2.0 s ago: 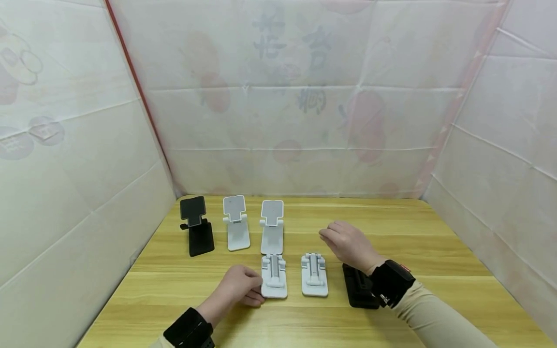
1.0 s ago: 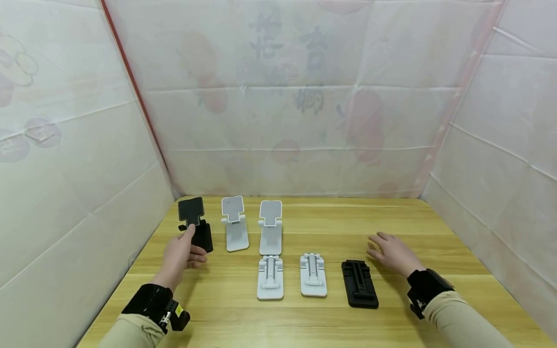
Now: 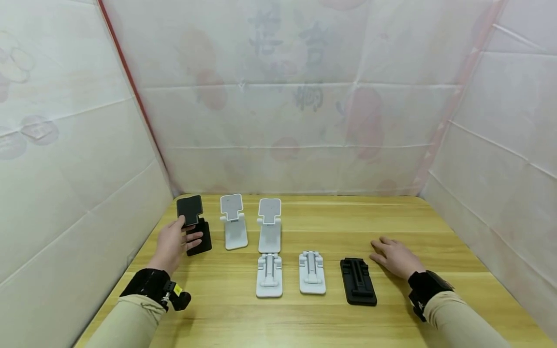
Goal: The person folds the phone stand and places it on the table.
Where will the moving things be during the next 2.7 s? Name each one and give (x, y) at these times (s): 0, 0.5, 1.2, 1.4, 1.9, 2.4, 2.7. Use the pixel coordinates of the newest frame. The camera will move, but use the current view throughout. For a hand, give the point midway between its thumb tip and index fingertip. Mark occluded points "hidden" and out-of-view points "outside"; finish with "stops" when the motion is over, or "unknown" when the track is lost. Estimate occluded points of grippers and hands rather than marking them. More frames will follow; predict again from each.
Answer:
black phone stand: (194, 225) (193, 232) (192, 225) (194, 222) (205, 215) (204, 209) (214, 206)
left hand: (177, 217) (178, 219) (173, 210) (175, 205) (185, 201) (182, 196) (191, 192)

